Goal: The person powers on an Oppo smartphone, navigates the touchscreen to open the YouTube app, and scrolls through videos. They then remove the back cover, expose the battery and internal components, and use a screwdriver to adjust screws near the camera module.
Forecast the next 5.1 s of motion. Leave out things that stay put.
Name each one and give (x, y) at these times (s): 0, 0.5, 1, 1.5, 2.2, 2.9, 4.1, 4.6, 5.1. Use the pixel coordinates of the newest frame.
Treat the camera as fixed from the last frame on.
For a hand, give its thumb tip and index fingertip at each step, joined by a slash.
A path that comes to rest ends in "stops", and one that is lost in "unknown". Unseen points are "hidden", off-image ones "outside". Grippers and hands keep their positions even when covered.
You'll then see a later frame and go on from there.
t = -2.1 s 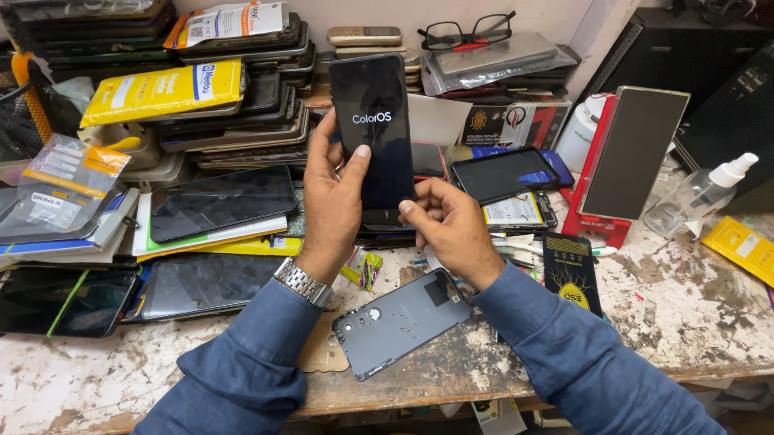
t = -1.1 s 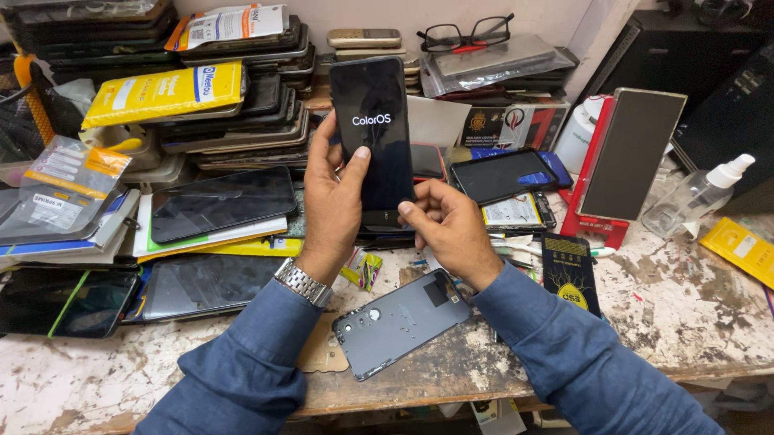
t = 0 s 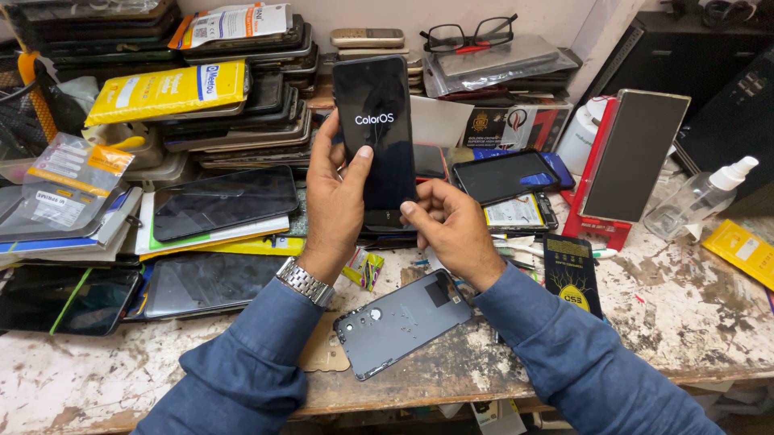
black Oppo smartphone: (375, 134) (375, 134) (375, 133) (375, 135) (374, 135) (379, 133) (400, 155) (384, 150) (384, 148)
left hand: (369, 149)/(344, 104) (369, 149)/(344, 105) (368, 150)/(343, 107) (367, 151)/(343, 108) (368, 152)/(343, 108) (348, 138)/(357, 117) (359, 161)/(389, 156) (343, 157)/(374, 149) (340, 155)/(371, 148)
right hand: (407, 206)/(409, 205) (407, 206)/(409, 204) (406, 205)/(410, 204) (407, 206)/(409, 204) (406, 206)/(410, 205) (411, 202)/(408, 202) (381, 215)/(419, 133) (380, 237)/(391, 193) (400, 207)/(403, 165)

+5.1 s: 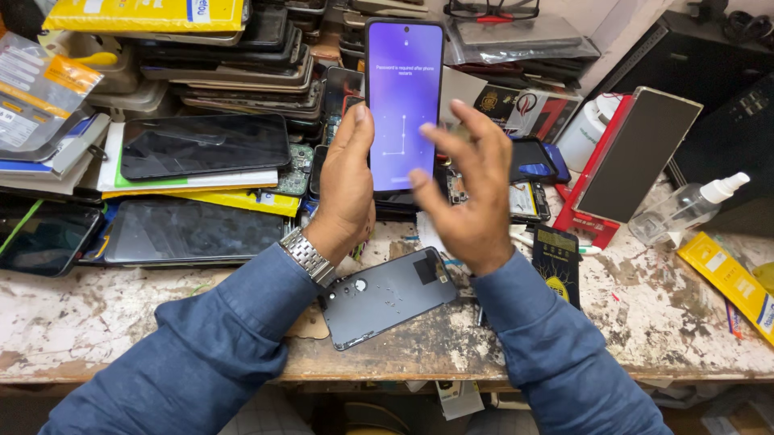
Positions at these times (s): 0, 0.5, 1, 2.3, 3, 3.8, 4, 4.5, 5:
black Oppo smartphone: (404, 109) (401, 104) (398, 106) (437, 134) (435, 133) (431, 128) (438, 135) stops
left hand: (356, 108)/(390, 106) (353, 106)/(388, 104) (352, 103)/(385, 94) (394, 123)/(426, 128) (395, 122)/(427, 124) (387, 120)/(418, 125) (396, 126)/(426, 134) stops
right hand: (414, 175)/(426, 130) (446, 154)/(430, 141) (437, 164)/(423, 148) (466, 132)/(501, 79) (439, 154)/(503, 86) (430, 162)/(452, 121) (417, 170)/(449, 106) (407, 180)/(429, 120) (420, 169)/(455, 113)

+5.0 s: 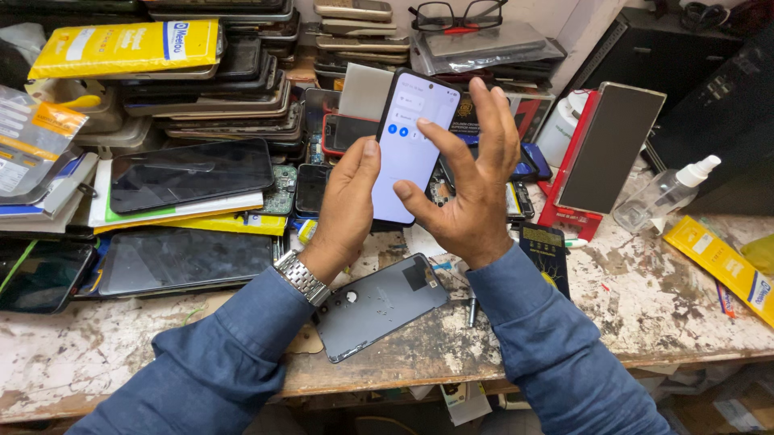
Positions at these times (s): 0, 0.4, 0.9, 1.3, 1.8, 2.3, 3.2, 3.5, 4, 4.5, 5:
black Oppo smartphone: (410, 147) (408, 147) (406, 145) (404, 143) (403, 145) (398, 141) stops
left hand: (369, 144)/(399, 151) (368, 144)/(399, 148) (365, 142)/(397, 146) (362, 140)/(394, 142) (365, 142)/(397, 146) (356, 138)/(387, 141) (348, 139)/(383, 140) (347, 140)/(380, 144) (348, 139)/(382, 142) stops
right hand: (392, 182)/(420, 126) (389, 188)/(414, 150) (389, 184)/(413, 124) (390, 183)/(422, 128) (384, 187)/(406, 144) (417, 156)/(464, 98) (387, 207)/(396, 141) (386, 215)/(395, 148) (415, 161)/(395, 161) (393, 207)/(391, 158) (398, 186)/(392, 166)

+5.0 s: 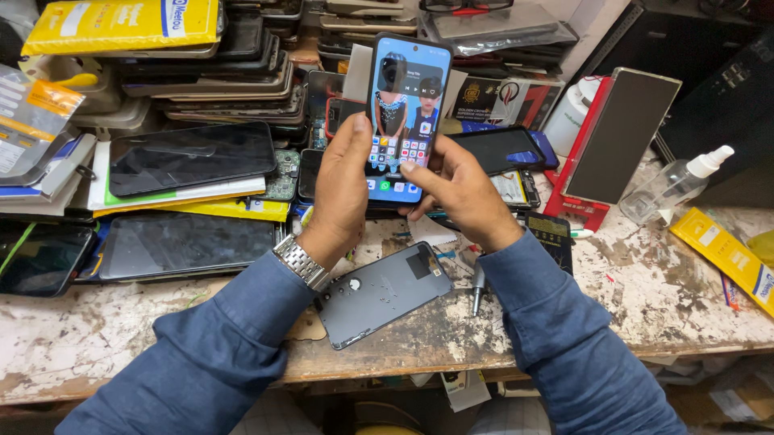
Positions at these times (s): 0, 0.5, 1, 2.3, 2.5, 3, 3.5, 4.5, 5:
black Oppo smartphone: (404, 121) (406, 120) (402, 119) (402, 120) (402, 119) (400, 118) (376, 106) (381, 90) (381, 93)
left hand: (358, 120)/(391, 120) (361, 121)/(393, 123) (355, 116)/(389, 116) (351, 111)/(391, 116) (351, 111)/(391, 116) (350, 109)/(391, 115) (328, 99)/(367, 100) (410, 170)/(329, 79) (404, 172)/(334, 81)
right hand: (406, 170)/(399, 150) (403, 176)/(400, 150) (401, 184)/(399, 146) (397, 191)/(397, 139) (396, 191)/(396, 140) (394, 195)/(396, 133) (394, 196)/(390, 151) (392, 179)/(391, 143) (409, 178)/(400, 137)

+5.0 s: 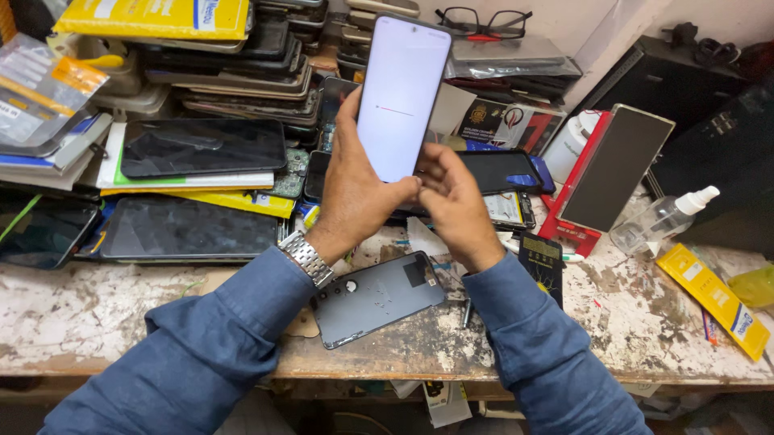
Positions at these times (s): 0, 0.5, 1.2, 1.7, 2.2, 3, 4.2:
black Oppo smartphone: (398, 101) (418, 112) (421, 116) (423, 121) (426, 124) (432, 126) (431, 129)
left hand: (413, 181)/(354, 85) (424, 191)/(375, 95) (422, 194)/(380, 94) (419, 195)/(382, 97) (418, 196)/(384, 99) (423, 199)/(390, 103) (423, 201)/(390, 105)
right hand: (416, 187)/(411, 146) (443, 153)/(431, 142) (446, 152)/(436, 139) (426, 166)/(434, 139) (421, 169)/(430, 140) (427, 162)/(431, 134) (437, 160)/(437, 143)

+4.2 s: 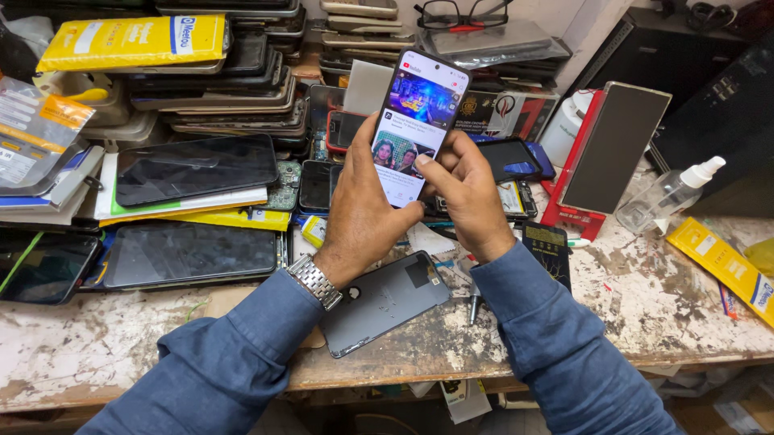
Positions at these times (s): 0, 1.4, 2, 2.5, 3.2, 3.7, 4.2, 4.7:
black Oppo smartphone: (415, 129) (428, 134) (427, 136) (428, 136) (428, 136) (429, 137) (412, 137) (387, 163)
left hand: (414, 201)/(370, 110) (419, 210)/(384, 113) (422, 212)/(385, 113) (424, 209)/(388, 114) (424, 211)/(387, 114) (426, 210)/(385, 113) (425, 186)/(387, 116) (351, 119)/(434, 151)
right hand: (424, 159)/(423, 143) (491, 120)/(470, 123) (480, 124)/(465, 124) (480, 124)/(466, 127) (478, 125)/(465, 128) (477, 128)/(467, 130) (452, 145)/(444, 143) (466, 138)/(462, 134)

